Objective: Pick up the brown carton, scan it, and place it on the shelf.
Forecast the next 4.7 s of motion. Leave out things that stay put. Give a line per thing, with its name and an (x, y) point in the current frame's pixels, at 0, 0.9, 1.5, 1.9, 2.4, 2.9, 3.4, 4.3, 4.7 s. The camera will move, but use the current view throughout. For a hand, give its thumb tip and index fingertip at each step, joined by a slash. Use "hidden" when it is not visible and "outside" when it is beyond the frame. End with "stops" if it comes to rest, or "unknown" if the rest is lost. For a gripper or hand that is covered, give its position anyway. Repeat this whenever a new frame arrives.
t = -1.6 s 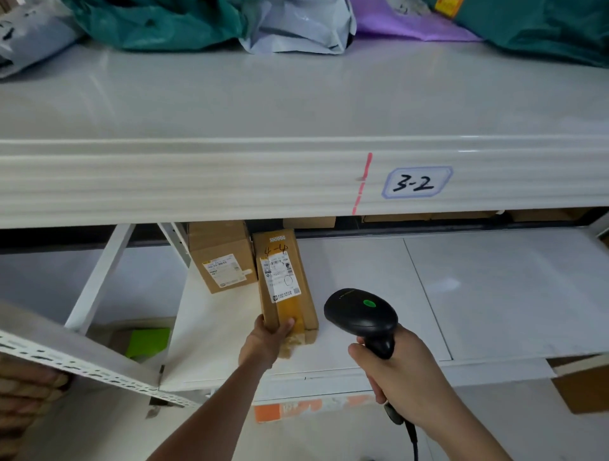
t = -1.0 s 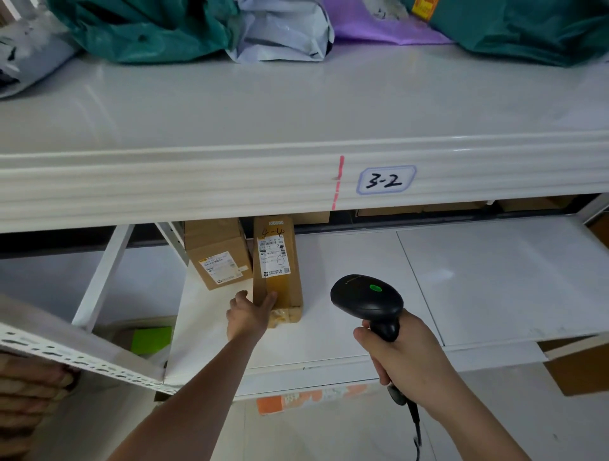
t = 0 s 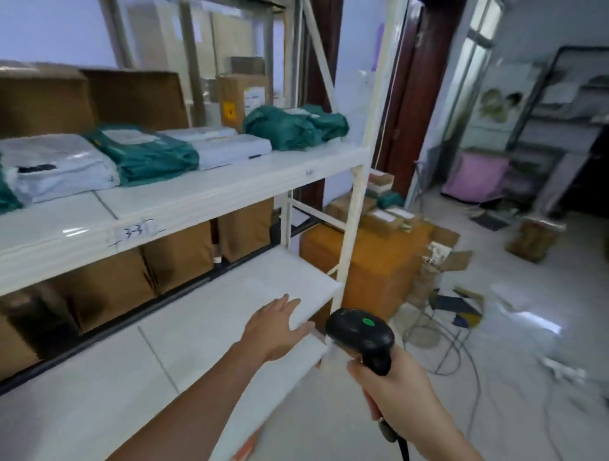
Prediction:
black barcode scanner: (364, 339) (471, 243) (472, 199) (446, 184) (422, 183) (419, 189) (419, 188) (413, 188) (412, 190)
small brown carton with white label: (383, 221) (383, 221) (383, 221) (383, 221) (383, 221) (382, 221) (383, 224) (379, 234) (380, 233)
left hand: (312, 319)/(297, 294) (425, 248)/(414, 239) (435, 211)/(423, 206) (406, 207)/(404, 196) (393, 208)/(379, 210) (393, 216)/(376, 228) (388, 219)/(377, 224) (379, 225)/(363, 236) (388, 222)/(371, 235)
right hand: (352, 363)/(361, 369) (460, 251)/(465, 254) (467, 208)/(469, 207) (441, 190)/(444, 188) (421, 189)/(426, 189) (419, 193)/(422, 195) (419, 191)/(421, 192) (414, 193)/(418, 193) (413, 194)/(417, 195)

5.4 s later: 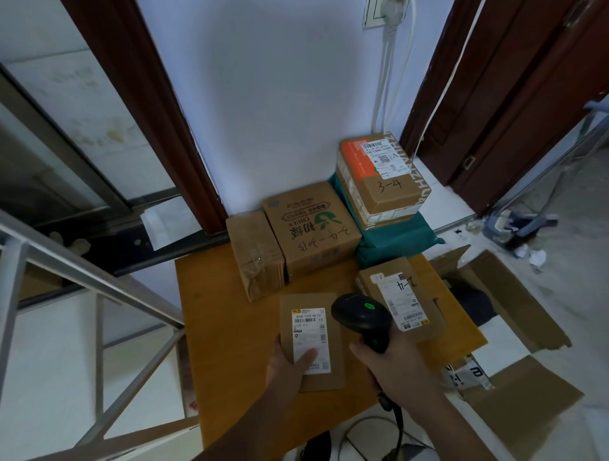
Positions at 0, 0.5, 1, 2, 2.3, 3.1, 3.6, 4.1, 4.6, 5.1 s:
black barcode scanner: (364, 321) (355, 331) (347, 332) (344, 325) (342, 330) (304, 453) outside hidden hidden hidden
small brown carton with white label: (311, 341) (311, 349) (316, 341) (314, 306) (314, 309) (261, 383) outside hidden hidden hidden
left hand: (317, 349)/(289, 333) (318, 360)/(279, 338) (321, 352)/(284, 331) (326, 328)/(276, 287) (324, 333)/(276, 291) (271, 410)/(216, 356) outside unknown
right hand: (353, 346)/(362, 348) (344, 354)/(348, 350) (333, 359)/(332, 349) (331, 352)/(335, 365) (328, 358)/(333, 364) outside outside unknown

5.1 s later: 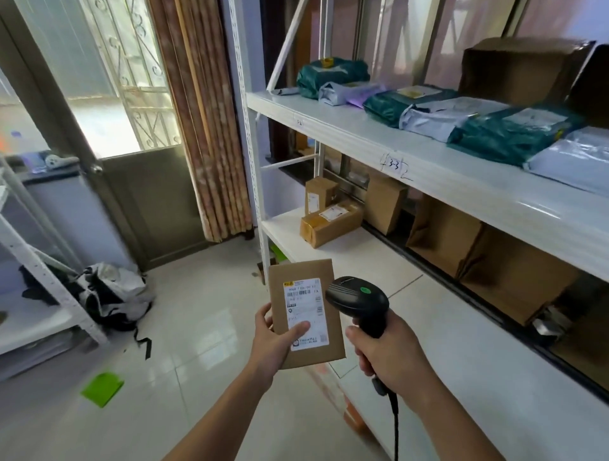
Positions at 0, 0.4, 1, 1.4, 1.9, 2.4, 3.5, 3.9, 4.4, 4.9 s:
black barcode scanner: (362, 305) (326, 236) (345, 218) (343, 211) (323, 213) (316, 214) (351, 232) (404, 304) outside hidden
small brown carton with white label: (305, 313) (296, 253) (321, 236) (322, 235) (318, 236) (323, 234) (346, 221) hidden hidden hidden
left hand: (309, 326)/(276, 304) (299, 267)/(283, 254) (323, 245)/(315, 242) (324, 242)/(316, 248) (321, 243)/(313, 249) (317, 245)/(308, 257) (360, 261)/(364, 262) (424, 337)/(447, 344) outside unknown
right hand: (351, 328)/(351, 322) (316, 250)/(316, 247) (335, 226)/(336, 228) (335, 218)/(336, 218) (313, 218)/(315, 216) (306, 220)/(307, 217) (336, 236)/(339, 238) (383, 302)/(391, 301) outside unknown

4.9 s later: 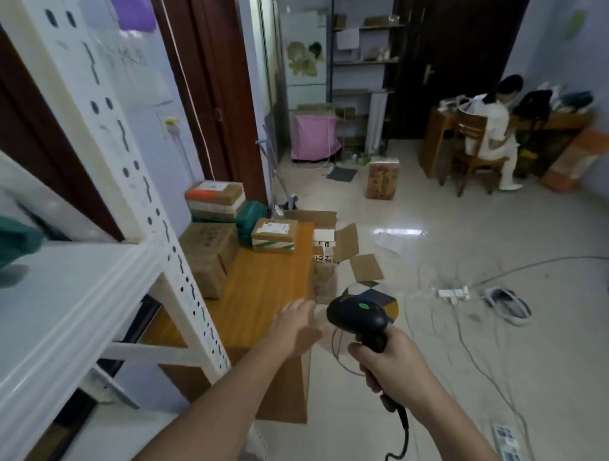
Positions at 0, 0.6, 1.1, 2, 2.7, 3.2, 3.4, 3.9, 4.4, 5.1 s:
black barcode scanner: (362, 321) (342, 208) (313, 185) (305, 191) (298, 195) (302, 199) (303, 200) (304, 204) (299, 205) (298, 202)
brown carton marked 2-4: (275, 235) (275, 235) (274, 233) (281, 256) (282, 260) (286, 260) (288, 262) (288, 260) (291, 250) (284, 248)
left hand: (323, 325)/(315, 297) (323, 234)/(313, 241) (294, 225)/(283, 219) (292, 232)/(264, 232) (294, 240)/(280, 254) (298, 245)/(273, 252) (299, 247)/(274, 255) (301, 246)/(283, 249) (304, 237)/(275, 241) (301, 232)/(273, 240)
right hand: (356, 349)/(357, 344) (343, 222)/(342, 218) (313, 193)/(314, 191) (307, 196)/(307, 196) (301, 202)/(297, 197) (306, 204)/(304, 202) (307, 206)/(309, 205) (309, 211)/(310, 210) (303, 213)/(303, 212) (301, 211)/(302, 210)

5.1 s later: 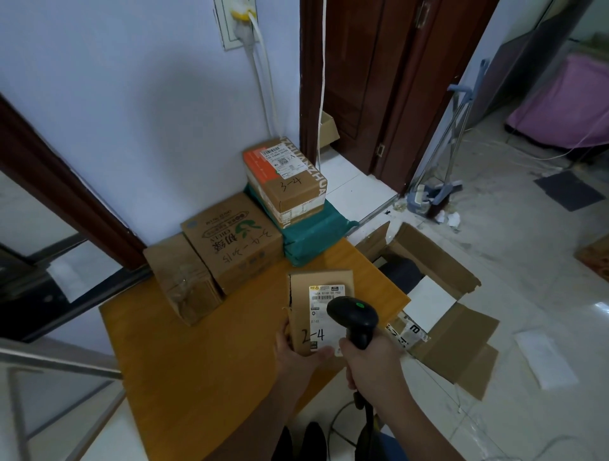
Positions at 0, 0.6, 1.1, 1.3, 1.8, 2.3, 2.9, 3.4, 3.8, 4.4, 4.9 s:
black barcode scanner: (355, 320) (271, 353) outside outside outside hidden hidden hidden hidden outside outside
brown carton marked 2-4: (322, 317) (236, 334) (140, 428) outside outside hidden hidden hidden hidden outside outside
left hand: (336, 352)/(292, 317) (256, 395)/(214, 362) outside outside unknown
right hand: (343, 345)/(346, 347) (264, 386)/(274, 393) outside outside outside unknown

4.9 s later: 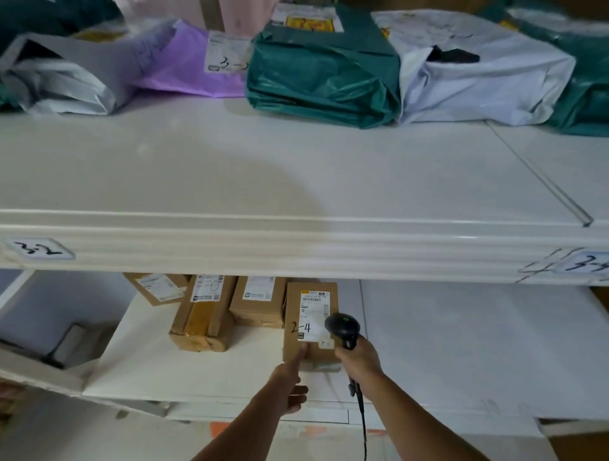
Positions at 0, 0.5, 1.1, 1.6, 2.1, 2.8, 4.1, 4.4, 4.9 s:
black barcode scanner: (344, 330) (345, 311) (434, 355) outside outside outside outside outside outside
brown carton marked 2-4: (311, 322) (311, 293) (311, 293) (311, 293) hidden hidden hidden hidden hidden
left hand: (307, 345)/(302, 380) (309, 325)/(316, 331) (366, 339)/(356, 304) outside/(583, 370) outside outside outside outside outside
right hand: (337, 350)/(338, 347) (331, 330)/(333, 324) (419, 379)/(425, 381) outside outside outside outside outside outside

